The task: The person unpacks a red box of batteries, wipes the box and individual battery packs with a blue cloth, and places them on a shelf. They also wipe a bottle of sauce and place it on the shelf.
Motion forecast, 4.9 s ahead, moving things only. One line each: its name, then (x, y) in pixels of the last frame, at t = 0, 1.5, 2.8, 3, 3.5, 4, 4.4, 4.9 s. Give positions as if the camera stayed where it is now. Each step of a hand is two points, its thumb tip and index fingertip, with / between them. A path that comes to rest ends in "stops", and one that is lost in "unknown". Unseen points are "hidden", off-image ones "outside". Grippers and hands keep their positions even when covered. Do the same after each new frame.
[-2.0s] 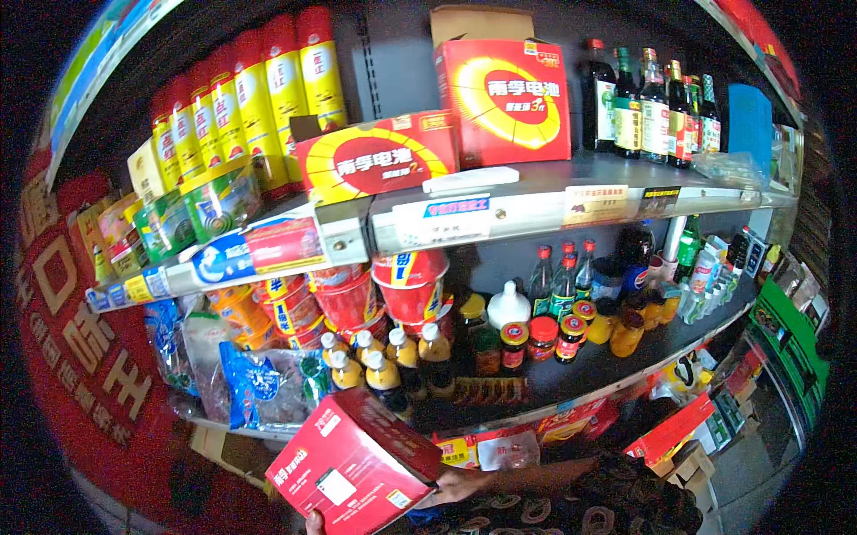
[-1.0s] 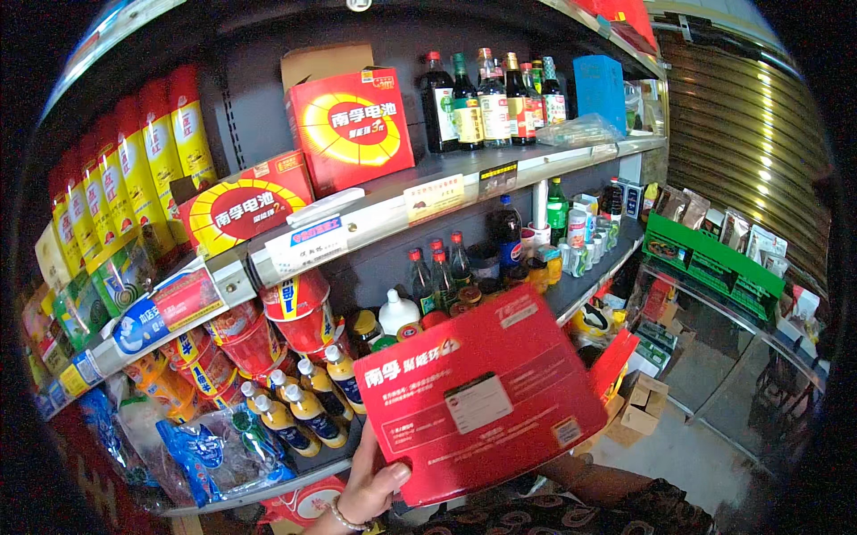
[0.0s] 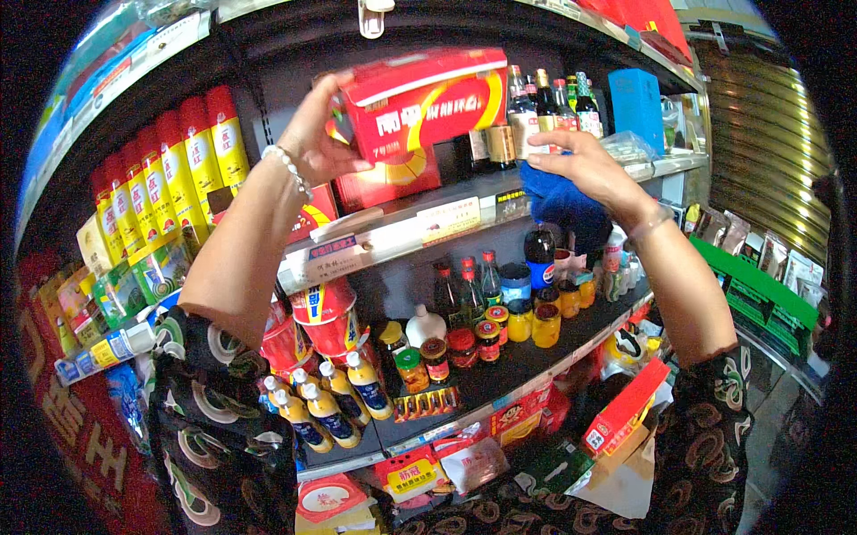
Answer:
wide red battery box: (426, 104) (449, 165) (500, 159) (496, 162) (492, 162) (494, 166) (499, 164) (500, 158)
blue cloth: (565, 201) (568, 219) (620, 294) (618, 297) (605, 312) (613, 322) (632, 251) (572, 179)
left hand: (351, 72)/(367, 101) (386, 129)/(396, 166) (470, 170)/(454, 139) (463, 171)/(449, 140) (479, 168)/(451, 136) (455, 167)/(446, 140) (452, 165)/(448, 137) (387, 172)/(381, 140)
right hand: (531, 157)/(529, 148) (550, 200)/(543, 179) (608, 279)/(604, 263) (605, 280)/(601, 266) (598, 296)/(592, 282) (603, 305)/(597, 291) (622, 233)/(611, 204) (542, 150)/(545, 152)

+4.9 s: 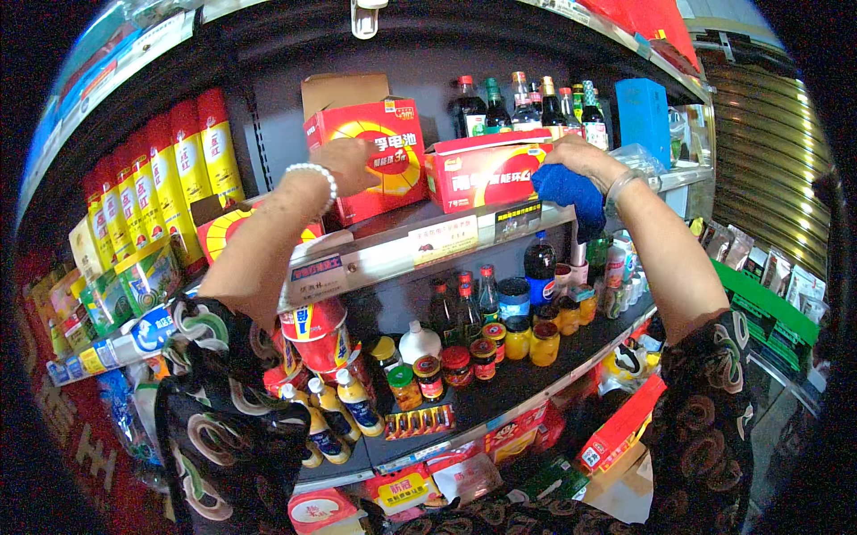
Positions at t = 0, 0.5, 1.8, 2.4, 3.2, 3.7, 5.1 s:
wide red battery box: (493, 171) (478, 176) (477, 180) (450, 184) (464, 181) (453, 178) (465, 179)
blue cloth: (569, 195) (559, 200) (552, 194) (535, 201) (550, 223) (627, 350) (650, 495)
tall red battery box with open flap: (372, 158) (362, 161) (352, 151) (352, 151) (352, 151) (358, 158) (346, 154)
left hand: (371, 185)/(367, 150) (326, 153)/(303, 136) (442, 178)/(435, 149) (407, 184)/(410, 153) (411, 187)/(402, 151) (329, 154)/(328, 104) (394, 146)/(376, 141)
right hand: (538, 163)/(541, 166) (526, 169)/(538, 159) (516, 167)/(534, 165) (509, 174)/(512, 168) (530, 188)/(523, 167) (628, 306)/(624, 276) (672, 463)/(670, 457)

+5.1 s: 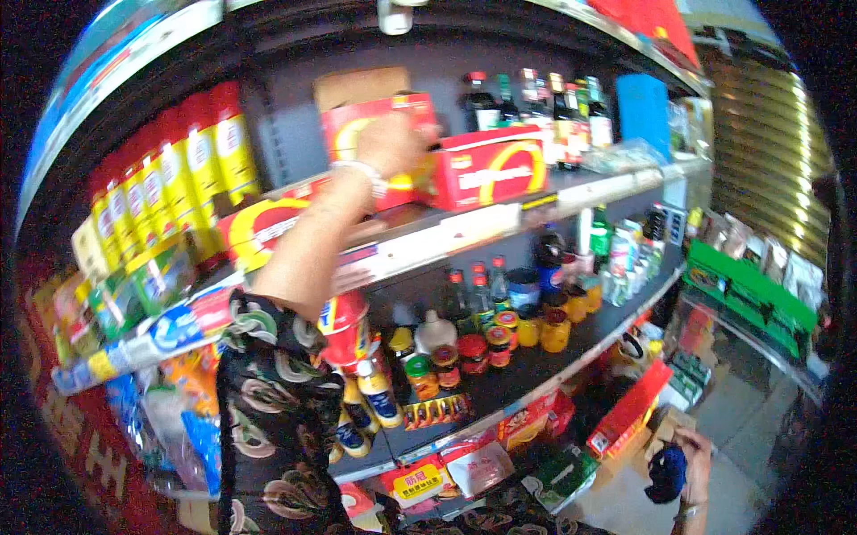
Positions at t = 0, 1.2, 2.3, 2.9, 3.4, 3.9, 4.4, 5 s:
blue cloth: (666, 472) (610, 447) (631, 499) (620, 511) (559, 502) outside outside outside
left hand: (421, 135)/(402, 130) (462, 153)/(457, 110) (448, 169)/(451, 136) (579, 281)/(599, 246) (575, 480)/(587, 495) (587, 532)/(591, 534) outside outside
right hand: (685, 440)/(683, 434) (607, 420)/(601, 414) (639, 476)/(635, 472) (628, 493)/(627, 489) (556, 503)/(586, 479) outside/(600, 531) outside outside

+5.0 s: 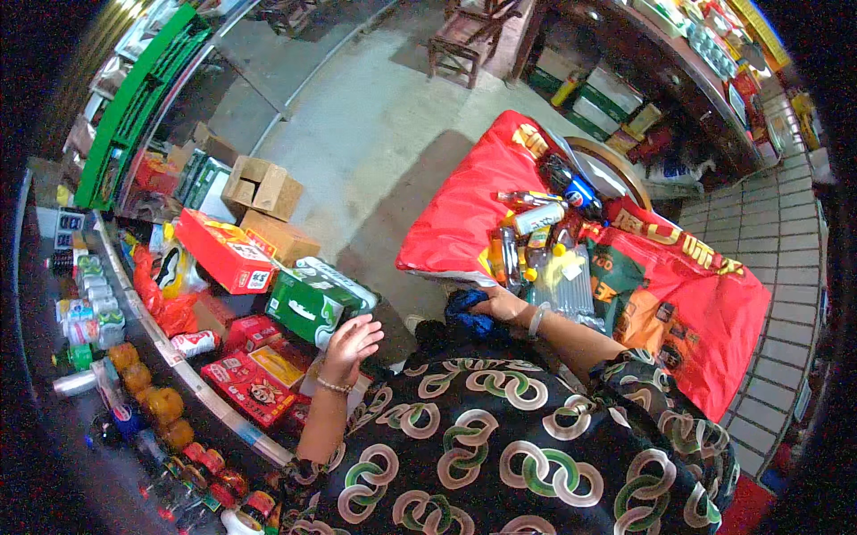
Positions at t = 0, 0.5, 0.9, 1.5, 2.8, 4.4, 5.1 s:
blue cloth: (467, 313) (554, 327) (507, 308) (517, 291) (535, 177) (329, 267) (334, 313)
yellow-capped bottle of amber sauce: (505, 254) (505, 254) (505, 254) (506, 248) (452, 263) (295, 380) (248, 443)
left hand: (366, 323)/(371, 318) (416, 323)/(419, 319) (404, 344)/(404, 342) (401, 364)/(400, 360) (468, 267)/(443, 219) (350, 354)/(314, 323) (323, 393)/(242, 389)
right hand: (469, 309)/(459, 292) (542, 310)/(541, 307) (513, 288)/(509, 291) (531, 270)/(521, 270) (511, 113)/(500, 104) (326, 268)/(321, 265) (303, 279)/(279, 305)

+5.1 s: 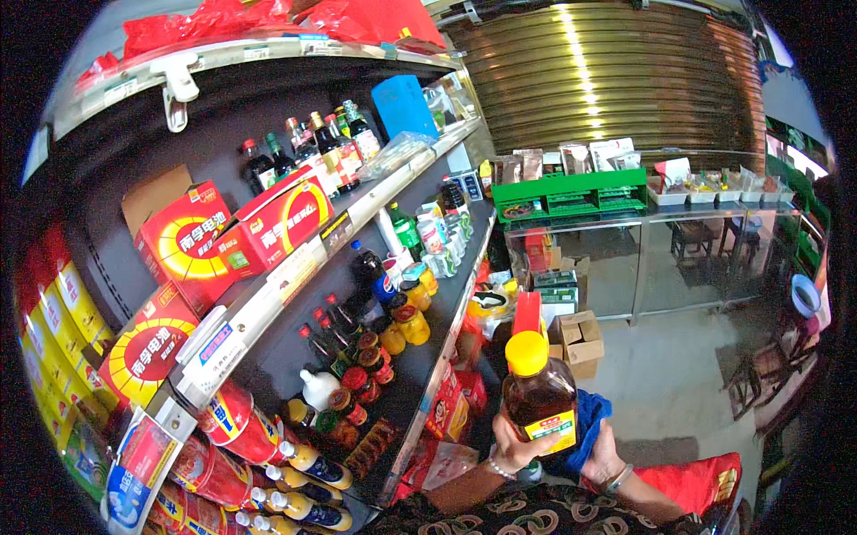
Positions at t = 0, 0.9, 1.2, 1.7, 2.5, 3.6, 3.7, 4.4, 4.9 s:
blue cloth: (581, 431) (577, 461) (574, 412) (526, 429) (506, 469) (518, 411) (514, 428) (524, 462) (532, 442)
yellow-capped bottle of amber sauce: (541, 399) (509, 394) (499, 409) (422, 442) (427, 449) (466, 414) (457, 417) (449, 422) (467, 430)
left hand: (561, 436)/(544, 390) (537, 418)/(505, 387) (530, 427)/(496, 399) (469, 464)/(442, 424) (473, 485)/(438, 446) (483, 450)/(454, 423) (482, 451)/(447, 423) (492, 447)/(448, 416) (503, 461)/(462, 434)
right hand: (595, 402)/(570, 397) (578, 444)/(558, 436) (564, 432)/(562, 405) (517, 435)/(514, 419) (496, 471)/(488, 455) (524, 408)/(511, 399) (523, 420)/(511, 407) (514, 438)/(497, 443) (516, 450)/(505, 447)

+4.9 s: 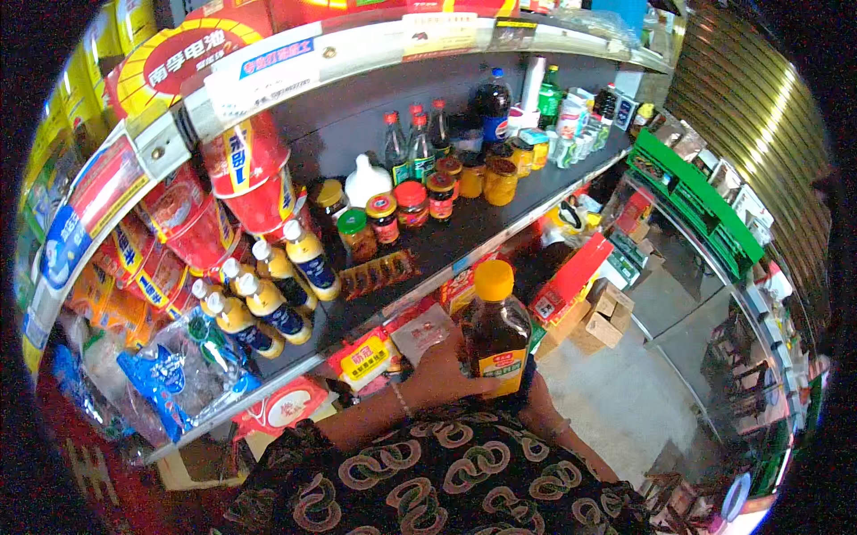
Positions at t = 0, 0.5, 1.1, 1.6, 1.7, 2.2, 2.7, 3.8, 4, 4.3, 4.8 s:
blue cloth: (522, 381) (527, 405) (519, 376) (557, 405) (556, 404) (540, 397) (522, 392) (509, 398) (515, 396) (526, 358) (599, 210)
yellow-capped bottle of amber sauce: (495, 334) (514, 370) (558, 267) (466, 203) stops
strip pack of batteries: (376, 274) (376, 274) (376, 274) (376, 274) (376, 274) (400, 264) (392, 277) (395, 239) (461, 225) (755, 104) (768, 91)
left hand: (495, 386)/(476, 327) (502, 402)/(495, 349) (491, 287)/(470, 241) (438, 228)/(419, 211) (440, 225)/(422, 208) (383, 265)/(377, 258) (373, 299)/(363, 281) (381, 269)/(368, 234) (404, 275)/(397, 213) (466, 210)/(446, 104) (573, 168)/(594, 48)
right hand: (505, 378)/(497, 365) (529, 367)/(527, 356) (533, 384)/(527, 361) (560, 422)/(557, 396) (559, 422)/(556, 395) (540, 417)/(539, 390) (528, 405)/(530, 381) (512, 409)/(513, 387) (518, 410)/(515, 390) (529, 359)/(524, 342) (613, 132)/(579, 101)

